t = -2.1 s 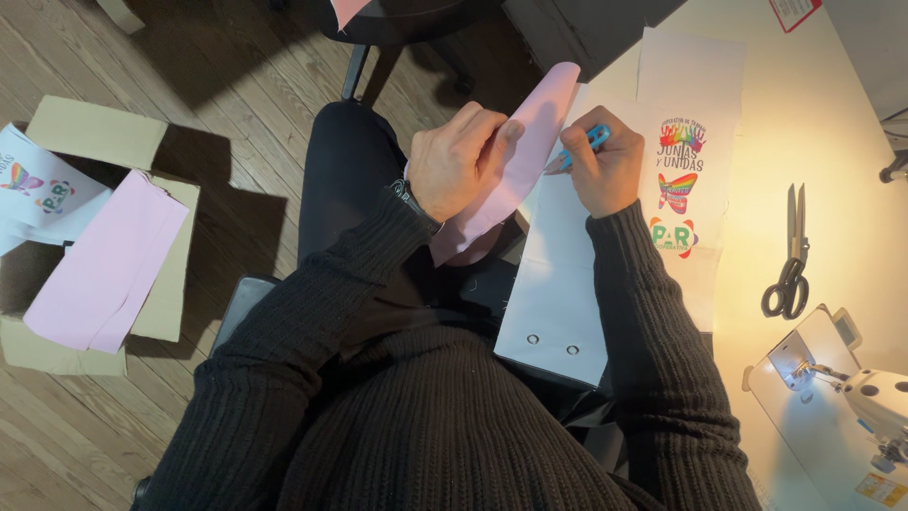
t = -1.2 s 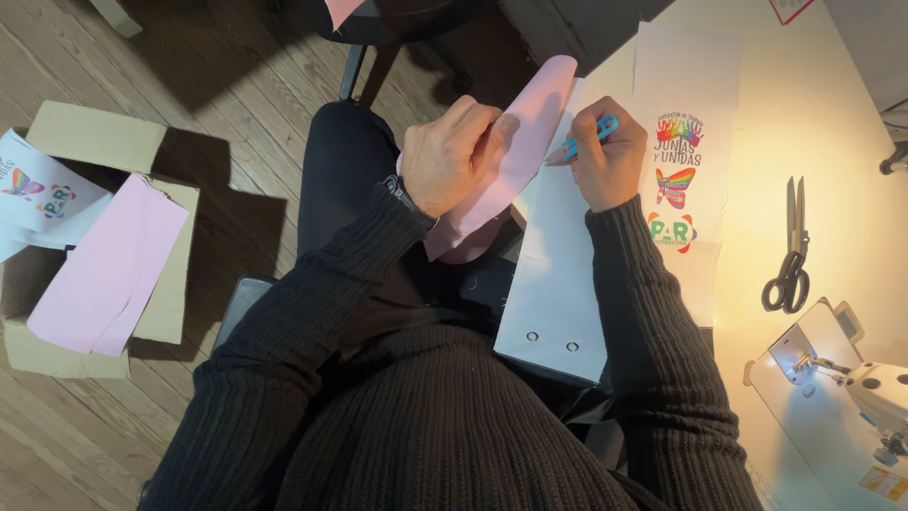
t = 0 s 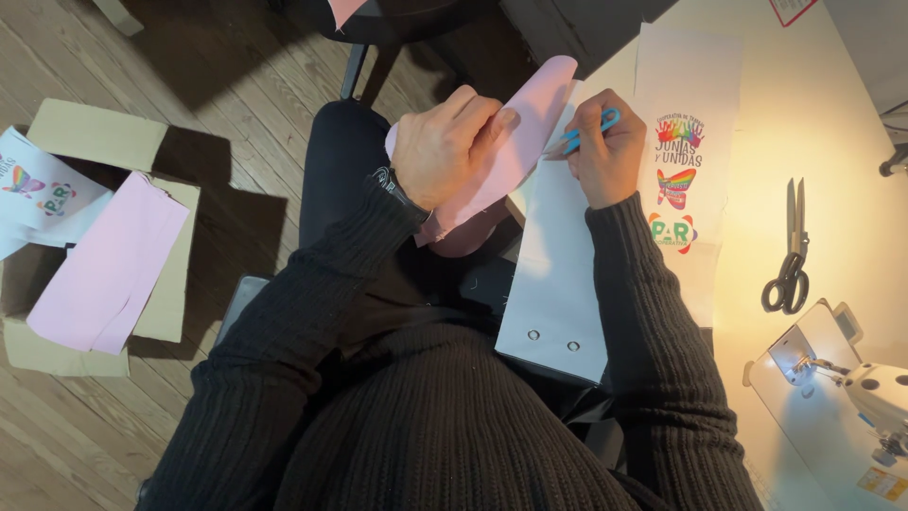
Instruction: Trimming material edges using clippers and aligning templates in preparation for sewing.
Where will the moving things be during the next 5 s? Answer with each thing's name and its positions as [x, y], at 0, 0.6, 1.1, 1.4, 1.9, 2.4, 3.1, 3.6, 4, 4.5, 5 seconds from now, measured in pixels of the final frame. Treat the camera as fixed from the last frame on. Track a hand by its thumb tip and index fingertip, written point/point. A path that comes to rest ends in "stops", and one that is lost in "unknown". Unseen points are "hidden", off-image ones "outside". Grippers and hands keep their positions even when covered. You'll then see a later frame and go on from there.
pink fabric piece: [508, 148] [506, 150] [524, 110] [527, 113] [530, 108] [527, 112] [527, 117] [527, 116] [529, 112] [517, 118] [491, 156]
blue thread clippers: [582, 135] [585, 134] [583, 98] [579, 103] [587, 103] [575, 114] [587, 114] [582, 113] [588, 108] [578, 110] [580, 116]
white and black fabric strip with eyelets and logos: [555, 273] [555, 273] [591, 269] [582, 264] [574, 256] [563, 258] stops
left hand: [512, 120]/[493, 119] [513, 125]/[479, 122] [527, 111]/[505, 117] [519, 105]/[497, 121] [518, 106]/[489, 127] [516, 107]/[488, 131] [516, 111]/[486, 133] [515, 108]/[486, 132] [511, 112]/[487, 131] [506, 110]/[479, 133] [510, 113]/[473, 132]
right hand: [594, 106]/[581, 130] [605, 88]/[579, 129] [583, 61]/[571, 94] [572, 74]/[560, 108] [572, 79]/[565, 114] [567, 86]/[559, 121] [570, 88]/[569, 113] [562, 93]/[565, 114] [569, 91]/[567, 112] [561, 91]/[561, 113] [580, 90]/[570, 118]

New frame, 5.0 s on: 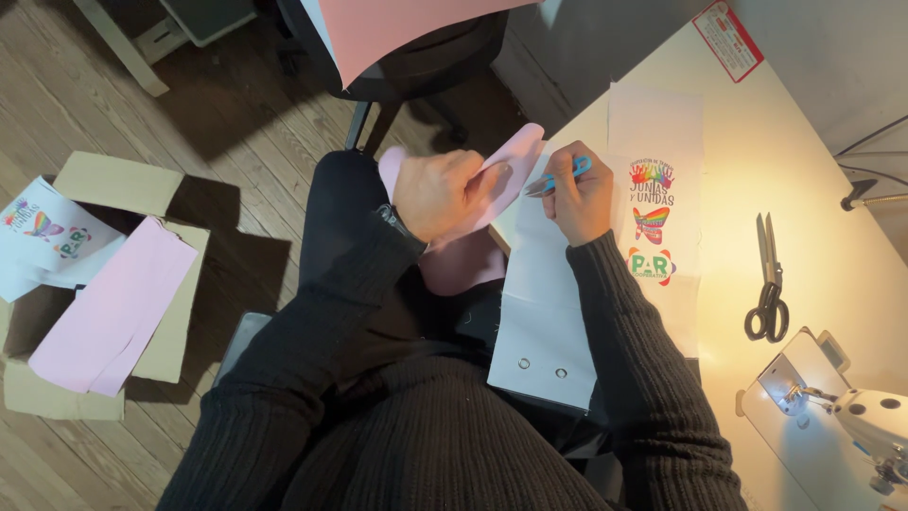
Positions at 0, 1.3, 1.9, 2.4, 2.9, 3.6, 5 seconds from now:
pink fabric piece: [485, 206] [461, 224] [461, 224] [460, 225] [455, 222] stops
blue thread clippers: [562, 175] [565, 171] [556, 181] [566, 173] [555, 182] [566, 176] [553, 156]
left hand: [502, 170]/[469, 185] [496, 167]/[464, 177] [501, 166]/[460, 174] [494, 163]/[459, 173] [493, 157]/[451, 169] [494, 161]/[454, 171] [472, 157]/[429, 184]
right hand: [561, 153]/[553, 176] [556, 154]/[555, 171] [540, 166]/[544, 185] [551, 157]/[560, 169] [534, 171]/[547, 182] [545, 163]/[559, 173] [540, 141]/[543, 154]

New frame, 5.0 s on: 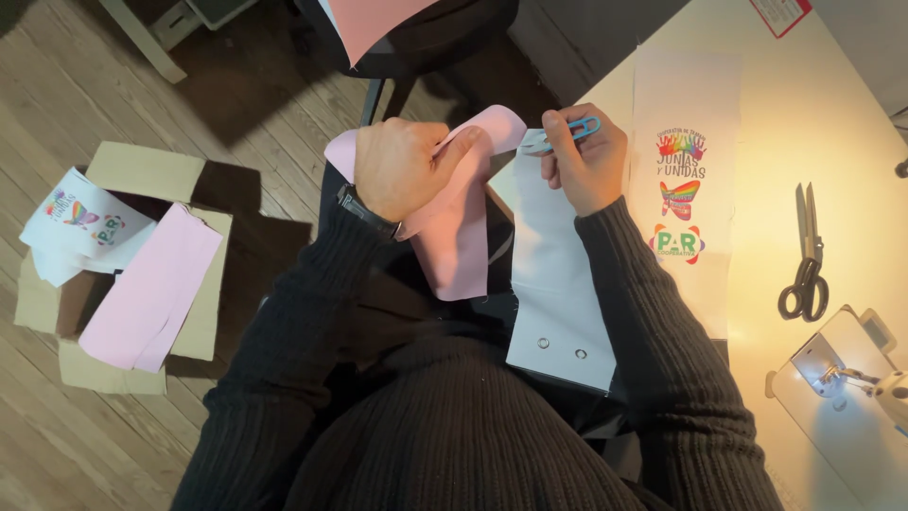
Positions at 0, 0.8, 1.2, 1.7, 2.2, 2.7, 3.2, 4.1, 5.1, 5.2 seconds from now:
pink fabric piece: [454, 202] [455, 198] [453, 199] [455, 197] [455, 196] [453, 198] [454, 196] [454, 195] [356, 159] [375, 160]
blue thread clippers: [565, 132] [569, 137] [568, 144] [567, 144] [556, 149] [569, 140] [569, 147] stops
left hand: [477, 135]/[432, 164] [482, 130]/[426, 160] [484, 129]/[430, 161] [485, 128]/[433, 159] [490, 130]/[436, 161] [487, 129]/[433, 157] [490, 126]/[436, 157] [490, 122]/[438, 151] [517, 176]/[510, 171] [518, 173]/[506, 185]
right hand: [551, 116]/[554, 130] [555, 125]/[550, 133] [552, 146]/[558, 138] [550, 145]/[558, 136] [538, 151]/[544, 145] [555, 137]/[559, 137] [549, 145]/[556, 143] [547, 148]/[560, 148] [593, 124]/[565, 150] [594, 124]/[566, 148]

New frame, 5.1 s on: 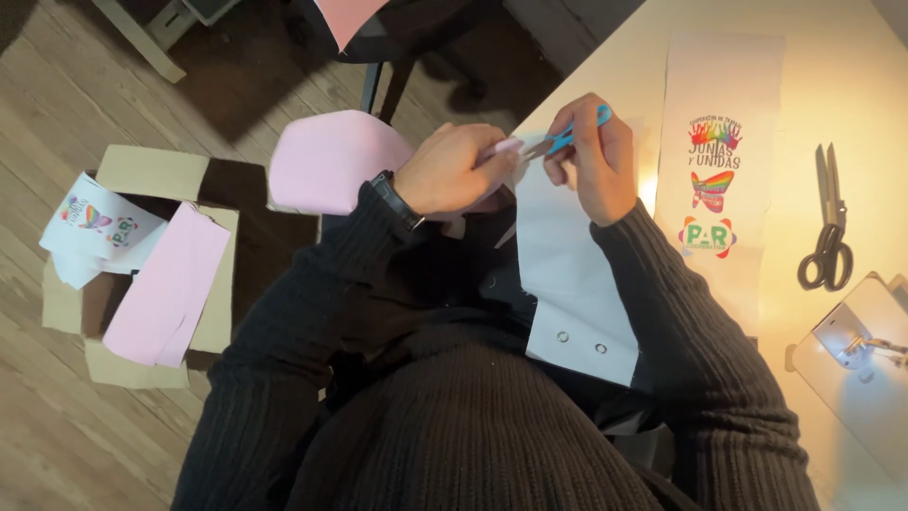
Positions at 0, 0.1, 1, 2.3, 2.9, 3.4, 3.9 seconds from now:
pink fabric piece: [348, 163] [367, 161] [387, 156] [387, 158] [382, 159] stops
blue thread clippers: [565, 136] [567, 130] [564, 162] [565, 159] [557, 167] [557, 168] [552, 179]
left hand: [514, 165]/[506, 159] [514, 162]/[504, 174] [503, 167]/[509, 183] [501, 156]/[514, 170] stops
right hand: [589, 102]/[563, 132] [590, 103]/[564, 131] [550, 161]/[556, 160] [539, 175]/[544, 156] [532, 181]/[539, 162] [532, 182]/[540, 162] [523, 183]/[534, 166]

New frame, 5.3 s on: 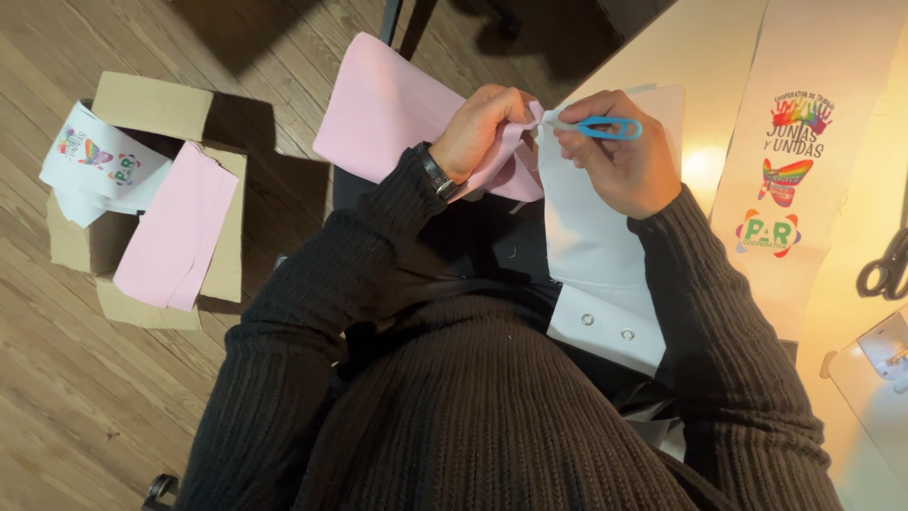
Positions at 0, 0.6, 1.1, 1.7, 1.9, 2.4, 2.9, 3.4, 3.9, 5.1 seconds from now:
pink fabric piece: [394, 115] [397, 113] [398, 115] [393, 111] [389, 114] [393, 111] [393, 110] [395, 111] [394, 109] [377, 104]
blue thread clippers: [596, 128] [591, 132] [592, 131] [613, 122] [616, 102] [592, 122] [586, 129] [591, 123] [591, 124] [598, 120]
left hand: [524, 110]/[533, 131] [522, 111]/[526, 129] [522, 109]/[529, 131] [527, 113]/[529, 134] [528, 116]/[524, 141] [523, 113]/[538, 127] [522, 113]/[539, 127] [518, 110]/[534, 130] [521, 112]/[541, 130] [525, 128]/[522, 127]
right hand: [565, 137]/[571, 120] [560, 138]/[567, 120] [560, 139]/[566, 122] [581, 131]/[585, 115] [577, 118]/[578, 99] [560, 135]/[566, 118] [558, 140]/[566, 120] [562, 133]/[567, 114] [560, 137]/[568, 114] [569, 131]/[570, 108]

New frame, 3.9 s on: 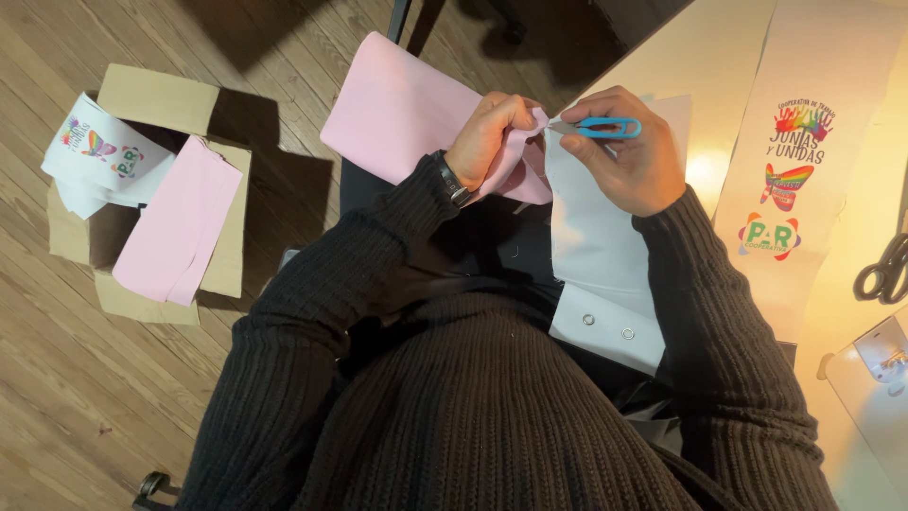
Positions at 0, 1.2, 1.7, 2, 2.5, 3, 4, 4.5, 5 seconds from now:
pink fabric piece: [404, 114] [388, 108] [372, 107] [375, 107] [374, 150] [321, 163] [568, 246] [668, 221] [762, 197]
blue thread clippers: [597, 128] [604, 124] [624, 118] [632, 118] [834, 228] [905, 458] outside stops
white and black fabric strip with eyelets and logos: [597, 250] [599, 252] [602, 254] [602, 254] [613, 236] [622, 281] [814, 506] outside [631, 494]
left hand: [528, 118]/[547, 136] [532, 134]/[529, 133] [539, 132]/[532, 118] [521, 64]/[518, 69] [546, 133]/[521, 125] [481, 106]/[412, 74] [790, 341]/[812, 268] outside [741, 403]/[835, 380]
right hand: [566, 143]/[574, 121] [575, 137]/[576, 116] [591, 128]/[590, 109] [600, 121]/[597, 105] [719, 179]/[722, 155] [862, 396]/[877, 396] outside outside [674, 428]/[668, 423]

